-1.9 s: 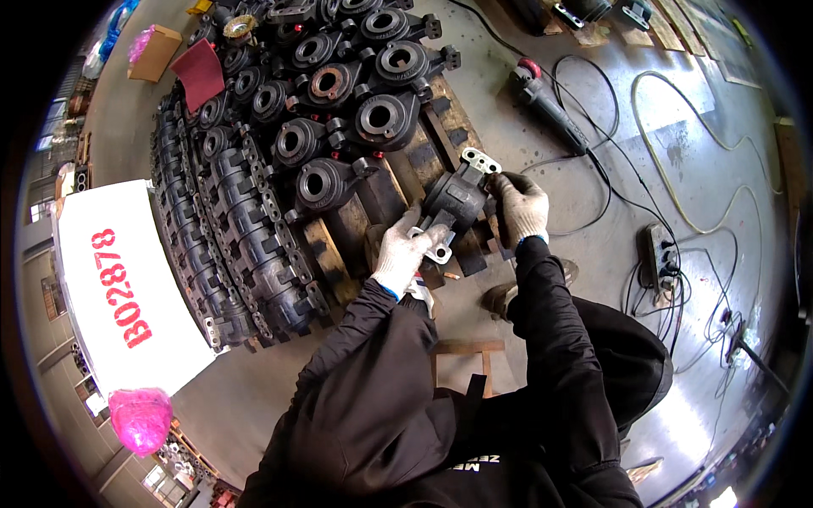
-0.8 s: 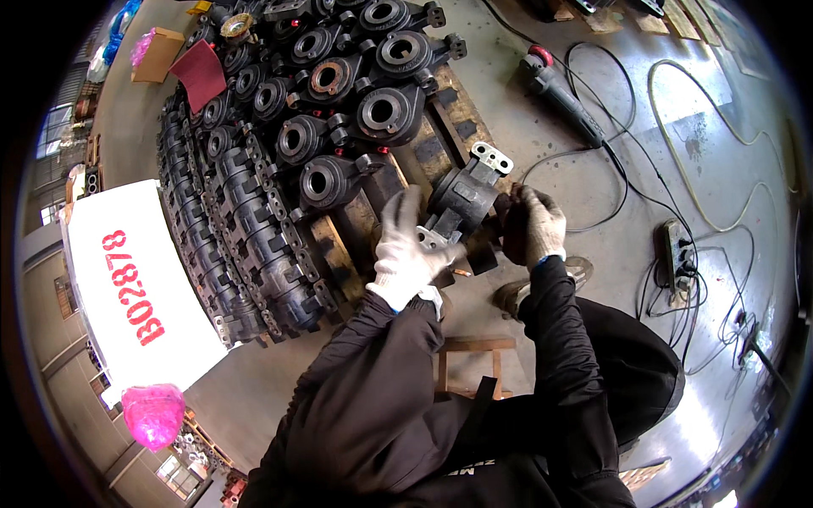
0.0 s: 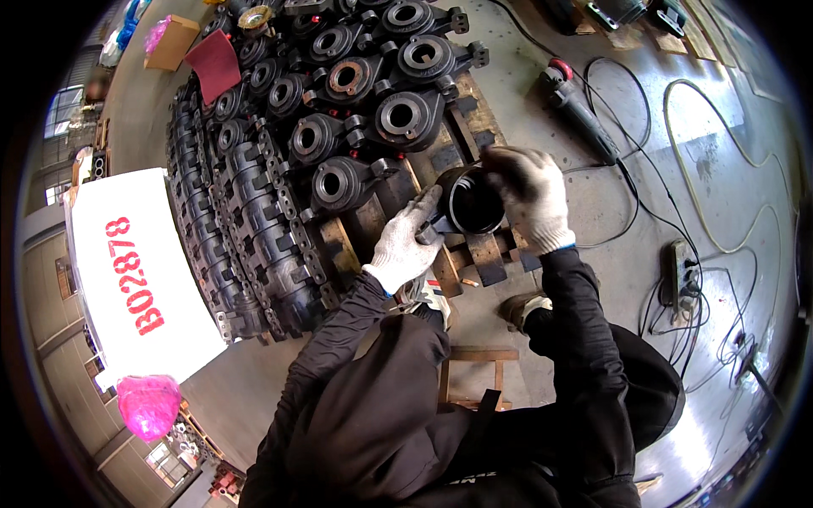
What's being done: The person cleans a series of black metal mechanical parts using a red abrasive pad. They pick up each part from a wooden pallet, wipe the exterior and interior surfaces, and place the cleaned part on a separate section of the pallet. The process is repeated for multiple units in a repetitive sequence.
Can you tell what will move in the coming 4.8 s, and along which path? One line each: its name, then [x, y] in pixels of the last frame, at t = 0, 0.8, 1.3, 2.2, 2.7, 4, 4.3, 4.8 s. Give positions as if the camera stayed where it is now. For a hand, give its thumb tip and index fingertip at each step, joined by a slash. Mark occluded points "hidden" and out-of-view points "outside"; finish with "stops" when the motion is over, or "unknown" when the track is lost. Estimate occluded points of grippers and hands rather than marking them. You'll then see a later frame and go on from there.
red abrasive pad: [498, 184] [504, 185] [515, 207] [479, 266] [497, 262] [486, 270] [500, 254] [479, 265]
left hand: [438, 236]/[433, 190] [419, 229]/[432, 189] [423, 231]/[435, 189] [446, 245]/[456, 193] [438, 244]/[436, 192] [459, 255]/[451, 194] stops
right hand: [495, 176]/[494, 157] [498, 185]/[492, 168] [511, 202]/[513, 195] [506, 224]/[495, 228] [524, 231]/[514, 234] [506, 224]/[502, 232] [523, 214]/[513, 218] [510, 221]/[500, 226]

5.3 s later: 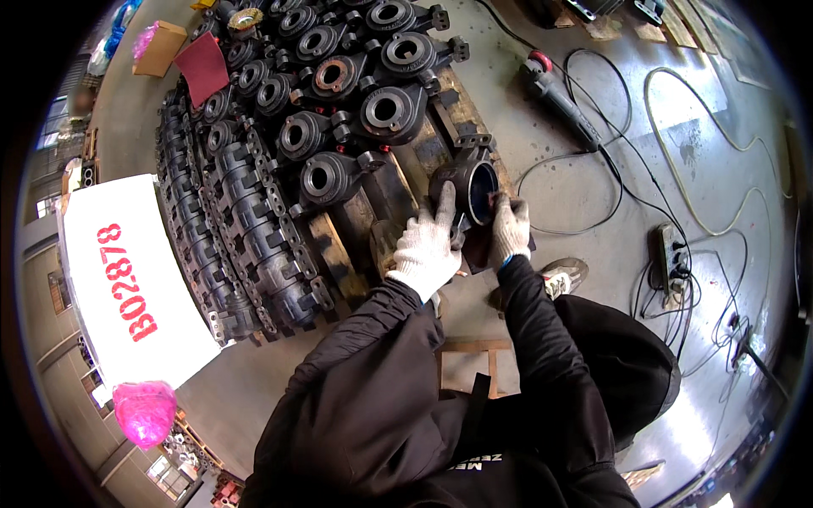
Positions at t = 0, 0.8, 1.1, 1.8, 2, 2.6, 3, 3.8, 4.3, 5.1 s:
red abrasive pad: [479, 246] [472, 255] [467, 266] [481, 231] [481, 254] [485, 219] [471, 217] [481, 227] [474, 220] [484, 235]
left hand: [450, 243]/[442, 183] [456, 243]/[454, 184] [457, 248]/[456, 189] [459, 246]/[457, 187] [456, 248]/[457, 188] [455, 248]/[456, 186] [445, 241]/[438, 182] stops
right hand: [503, 194]/[497, 202] [500, 217]/[495, 223] [495, 221]/[490, 230] [489, 226]/[491, 232] [501, 232]/[500, 236] [481, 230]/[486, 218] [470, 234]/[472, 214] [475, 236]/[481, 221] [470, 234]/[475, 216] [482, 243]/[485, 226]

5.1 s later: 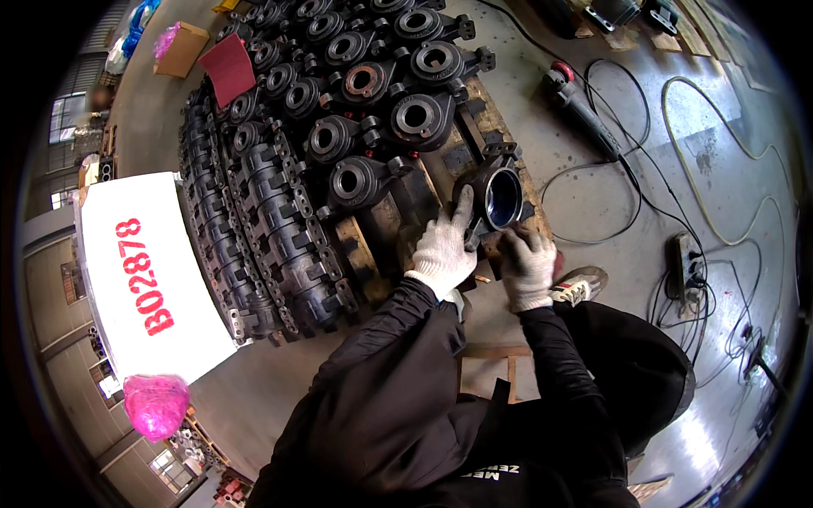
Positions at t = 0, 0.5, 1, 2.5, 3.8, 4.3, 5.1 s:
red abrasive pad: [508, 241] [493, 201] [501, 229] [508, 211] [490, 158] [506, 168] [543, 192]
left hand: [470, 247]/[465, 187] [465, 247]/[466, 189] [460, 240]/[451, 185] [455, 235]/[442, 183] [451, 233]/[443, 185] [457, 232]/[447, 189] [463, 246]/[449, 185]
right hand: [506, 249]/[510, 233] [485, 221]/[492, 205] [498, 239]/[506, 224] [517, 193]/[510, 197] [487, 157]/[481, 150] [480, 159]/[469, 151] [553, 216]/[553, 201]

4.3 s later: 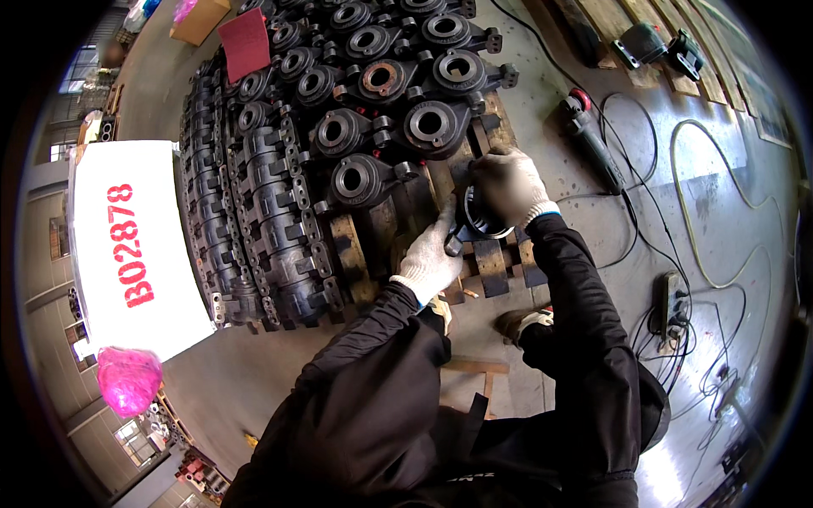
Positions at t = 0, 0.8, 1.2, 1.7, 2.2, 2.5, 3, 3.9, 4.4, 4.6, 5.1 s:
black metal bearing housing: [480, 212] [491, 210] [493, 211] [493, 204] [489, 206] [491, 204] [493, 201] [475, 212] [455, 201] stops
red abrasive pad: [511, 188] [546, 218] [524, 245] [525, 252] [510, 256] [504, 260] [517, 253] [523, 269] [525, 244] [520, 237] [504, 183]
left hand: [452, 245]/[448, 200] [457, 260]/[451, 197] [469, 260]/[463, 204] [463, 257]/[456, 196] [458, 254]/[451, 194] [460, 250]/[452, 195] [459, 250]/[454, 192] [452, 221]/[452, 225] [411, 184]/[418, 203] [406, 184]/[413, 198] [376, 179]/[419, 203]
right hand: [486, 175]/[476, 166] [552, 244]/[555, 229] [515, 271]/[544, 248] [532, 252]/[547, 251] [502, 272]/[523, 241] [503, 268]/[512, 252] [512, 274]/[515, 251] [527, 268]/[540, 252] [530, 235]/[536, 222] [528, 228]/[532, 217] [508, 187]/[504, 169]

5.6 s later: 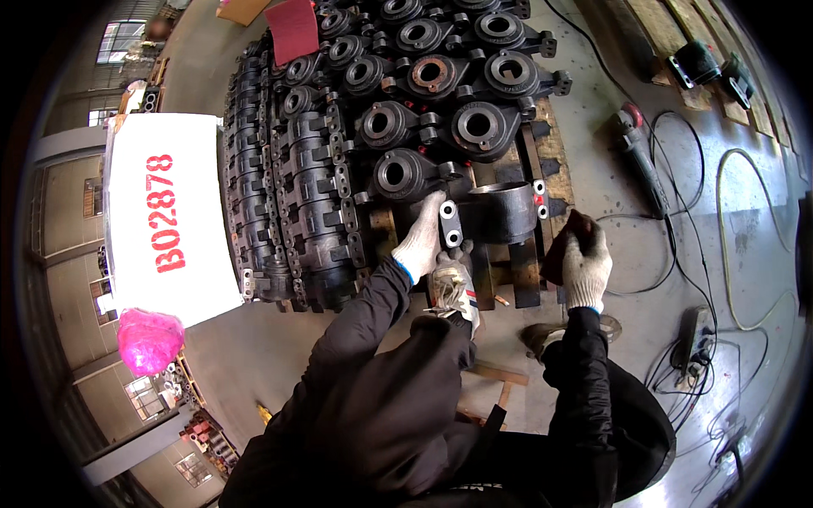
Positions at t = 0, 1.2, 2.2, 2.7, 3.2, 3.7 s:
black metal bearing housing: [499, 213] [556, 213] [566, 217] [563, 212] [559, 198] [547, 229]
red abrasive pad: [565, 246] [567, 260] [584, 230] [591, 210] [604, 242] [616, 232]
left hand: [444, 190]/[461, 214] [564, 236]/[528, 217] [605, 189]/[547, 178] [608, 169]/[548, 174] [599, 153]/[541, 156] [564, 212]/[535, 200]
right hand: [577, 233]/[585, 217] [564, 266]/[578, 244] [587, 253]/[597, 214] [591, 228]/[599, 182] [602, 261]/[610, 235] [617, 236]/[620, 215]

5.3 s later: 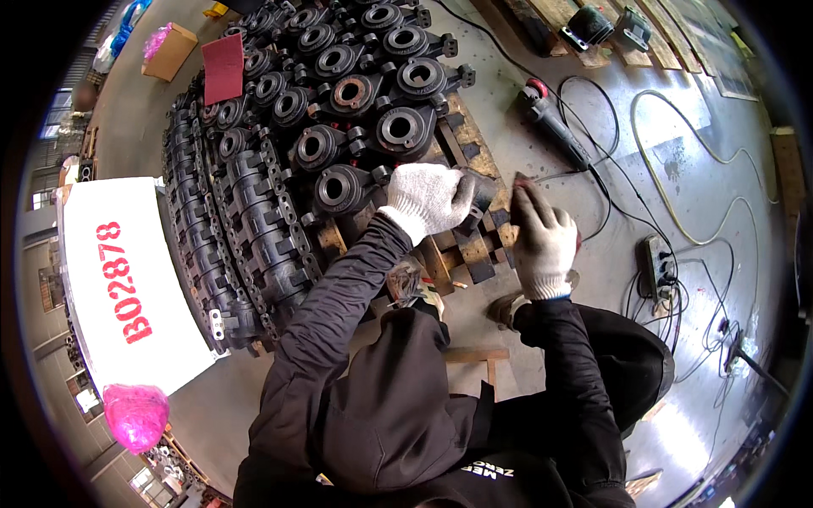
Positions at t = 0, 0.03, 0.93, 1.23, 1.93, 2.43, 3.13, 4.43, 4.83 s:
black metal bearing housing: [474, 197] [475, 197] [447, 207] [451, 202] [456, 210] [449, 210] [446, 194] [431, 199] [432, 186]
red abrasive pad: [520, 197] [514, 195] [482, 214] [515, 195] [489, 201] [501, 191] [478, 195] [511, 226] [510, 225]
left hand: [471, 177]/[453, 188] [471, 177]/[453, 188] [430, 222]/[423, 219] [433, 225]/[425, 222] [441, 232]/[432, 226] [411, 209]/[397, 206] [402, 182]/[403, 180] [415, 239]/[393, 200] [397, 193]/[409, 209]
right hand: [527, 228]/[519, 186] [519, 229]/[509, 189] [483, 247]/[469, 215] [522, 224]/[510, 191] [506, 221]/[488, 193] [509, 203]/[502, 174] [487, 209]/[483, 185] [514, 239]/[518, 211] [512, 241]/[519, 213]

